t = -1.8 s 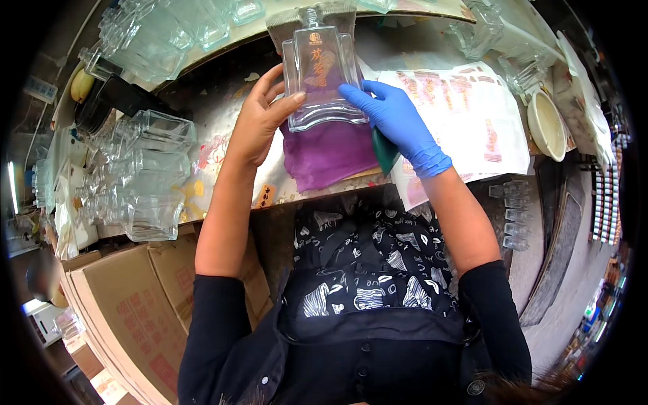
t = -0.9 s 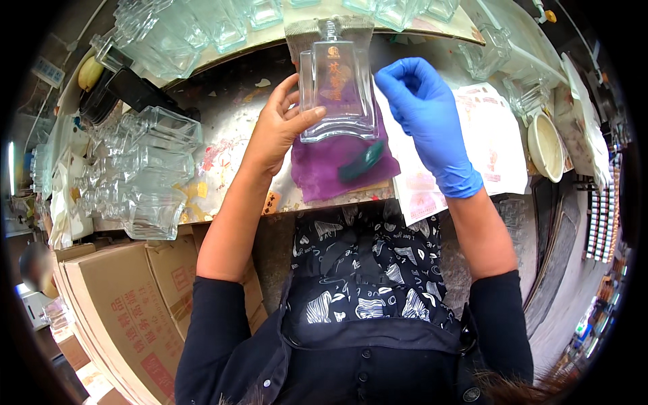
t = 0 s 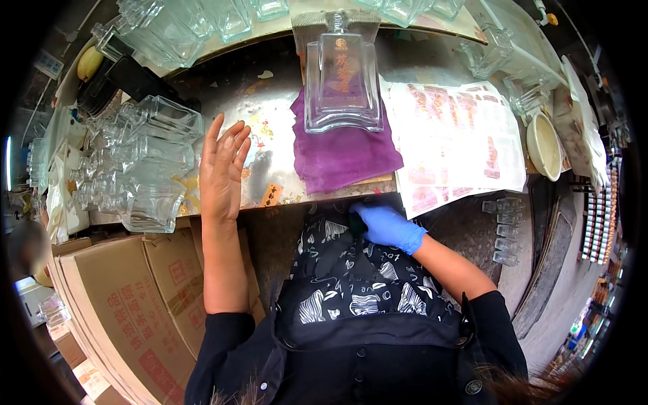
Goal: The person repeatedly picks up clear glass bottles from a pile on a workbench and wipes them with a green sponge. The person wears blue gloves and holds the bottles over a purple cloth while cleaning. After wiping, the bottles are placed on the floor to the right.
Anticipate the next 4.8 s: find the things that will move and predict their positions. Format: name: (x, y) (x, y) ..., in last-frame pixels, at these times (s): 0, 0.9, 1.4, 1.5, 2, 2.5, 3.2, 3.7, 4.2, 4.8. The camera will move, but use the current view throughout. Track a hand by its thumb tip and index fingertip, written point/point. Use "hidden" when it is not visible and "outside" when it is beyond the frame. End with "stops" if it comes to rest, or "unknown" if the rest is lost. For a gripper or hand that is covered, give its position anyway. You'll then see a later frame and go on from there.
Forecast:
clear glass bottle: (342, 79) (342, 79) (342, 79) (342, 79) (340, 78) (340, 87) (507, 238) (495, 226) (486, 231) (495, 228)
green squeegee card: (356, 223) (375, 226) (410, 115) (391, 95) (342, 117) (338, 64) (513, 272) (490, 236) (491, 232) (494, 222)
left hand: (227, 136)/(224, 117) (348, 229)/(357, 219) (318, 115)/(277, 54) (322, 100)/(289, 58) (297, 81)/(293, 66) (296, 41)/(317, 57) (508, 234)/(513, 176) (471, 117)/(464, 95) (488, 33)/(468, 1) (500, 40)/(490, 3)
right hand: (360, 233)/(354, 212) (416, 260)/(398, 202) (417, 124)/(410, 104) (399, 103)/(396, 83) (363, 120)/(351, 114) (363, 68)/(353, 61) (523, 240)/(528, 214) (505, 225)/(506, 229) (498, 231)/(500, 237) (497, 195)/(502, 177)

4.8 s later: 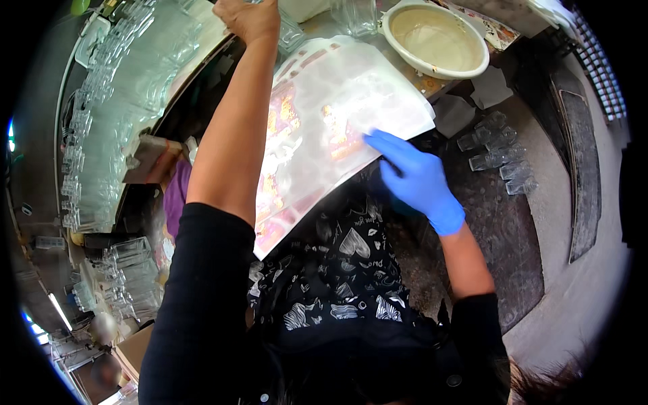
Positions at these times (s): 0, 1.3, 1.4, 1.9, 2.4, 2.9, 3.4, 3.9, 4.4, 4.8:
green squeegee card: (399, 200) (323, 226) (315, 225) (308, 239) (280, 239) (191, 212) (159, 187) (198, 227) (219, 213) (215, 212)
clear glass bottle: (285, 32) (172, 177) (167, 180) (150, 180) (168, 177) (178, 177) (174, 182) stops
gold and pink label decal: (340, 133) (284, 178) (276, 177) (271, 188) (243, 185) (157, 180) (124, 149) (170, 175) stops
left hand: outside (151, 185)/(166, 177) (153, 183)/(168, 174) (122, 175)/(140, 163) (143, 177)/(162, 169) (140, 185)/(169, 172) (170, 213)/(154, 177) (151, 177)/(158, 165) (148, 175)/(155, 165) (158, 201)/(160, 175)
right hand: (388, 161)/(374, 138) (287, 180)/(284, 178) (276, 181)/(275, 179) (270, 194)/(268, 190) (233, 189)/(231, 186) (164, 194)/(152, 193) (123, 171)/(119, 164) (178, 202)/(162, 197) (170, 192)/(187, 170) (167, 198)/(180, 174)

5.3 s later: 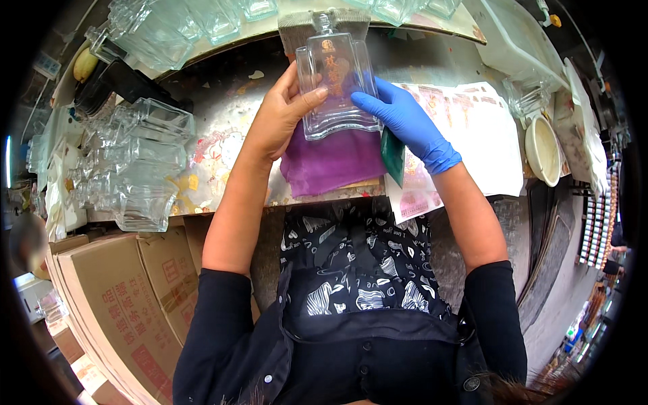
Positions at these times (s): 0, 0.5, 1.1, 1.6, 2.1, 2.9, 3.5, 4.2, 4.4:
green squeegee card: (393, 155) (390, 157) (392, 156) (389, 162) (388, 161) (388, 170) (386, 170) (416, 96) (367, 96)
left hand: (326, 91)/(314, 61) (324, 68)/(317, 51) (325, 62)/(320, 51) (289, 70)/(308, 66) (330, 58)/(314, 44) (322, 90)/(301, 65) (332, 60)/(308, 50) (323, 109)/(310, 85) (326, 110)/(309, 85)
right hand: (355, 97)/(353, 80) (355, 94)/(353, 82) (374, 82)/(356, 87) (359, 89)/(354, 85) (356, 91)/(353, 88) (359, 102)/(357, 93) (359, 103)/(359, 92) (432, 89)/(414, 82) (382, 97)/(376, 76)

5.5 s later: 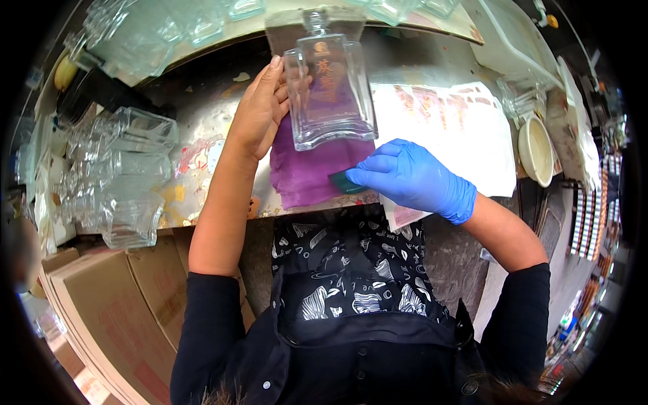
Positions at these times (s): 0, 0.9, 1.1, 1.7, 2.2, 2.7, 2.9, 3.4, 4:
green squeegee card: (348, 181) (387, 134) (391, 139) (408, 126) (397, 137) (389, 145) (386, 144) (403, 136) (371, 97)
left hand: (275, 57)/(299, 60) (269, 70)/(298, 71) (269, 71)/(299, 70) (329, 103)/(312, 66) (351, 107)/(295, 54) (289, 68)/(306, 59) (288, 68)/(308, 57) (313, 102)/(301, 64) (313, 108)/(298, 67)
right hand: (376, 175)/(353, 170) (341, 100)/(361, 91) (340, 104)/(359, 103) (377, 78)/(360, 103) (374, 80)/(374, 119) (347, 101)/(360, 102) (344, 103)/(359, 102) (387, 94)/(372, 101) (370, 96)/(390, 83)

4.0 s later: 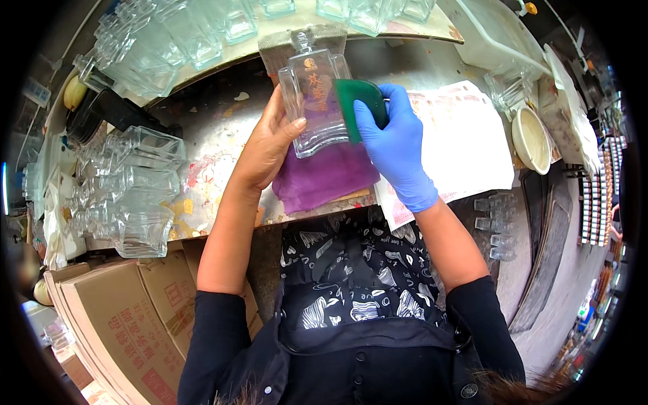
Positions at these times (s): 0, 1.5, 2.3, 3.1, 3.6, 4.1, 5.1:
green squeegee card: (359, 105) (386, 73) (342, 37) (436, 139) (499, 282) (482, 249) (487, 231)
clear glass bottle: (317, 99) (320, 100) (322, 100) (330, 107) (502, 255) (491, 246) (491, 245)
left hand: (308, 120)/(293, 84) (307, 63)/(305, 74) (254, 60)/(298, 71) (301, 62)/(317, 67) (514, 236)/(521, 199) (476, 184)/(455, 159) (471, 164)/(455, 145)
right hand: (358, 104)/(376, 91) (395, 46)/(378, 50) (343, 52)/(342, 33) (430, 99)/(410, 120) (507, 249)/(510, 241) (494, 241)/(495, 245) (498, 219)/(503, 220)

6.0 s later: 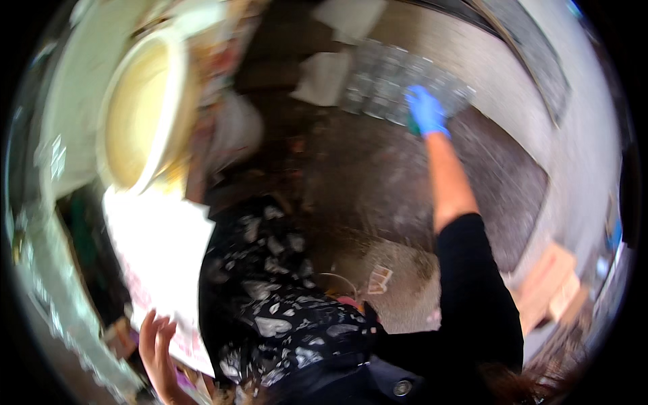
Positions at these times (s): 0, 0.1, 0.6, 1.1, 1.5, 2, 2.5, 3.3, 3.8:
green squeegee card: (413, 124) (419, 122) (352, 187) (210, 314) (261, 292) (250, 281) (205, 330) (185, 370) (183, 360)
clear glass bottle: hidden hidden hidden (82, 302) (78, 338) (137, 349) (126, 353) (127, 346) (114, 301)
left hand: (163, 331)/(154, 311) (165, 325)/(157, 307) (66, 304)/(66, 317) (69, 288)/(69, 307) (82, 350)/(82, 352) (128, 361)/(126, 350) (114, 365)/(113, 347) (119, 367)/(116, 351) (114, 313)/(111, 308)
right hand: (408, 93)/(413, 87) (413, 93)/(418, 85) (390, 143)/(377, 153) (162, 290)/(148, 278) (214, 263)/(199, 253) (218, 257)/(221, 254) (161, 308)/(151, 302) (153, 356)/(150, 349) (164, 359)/(166, 351)

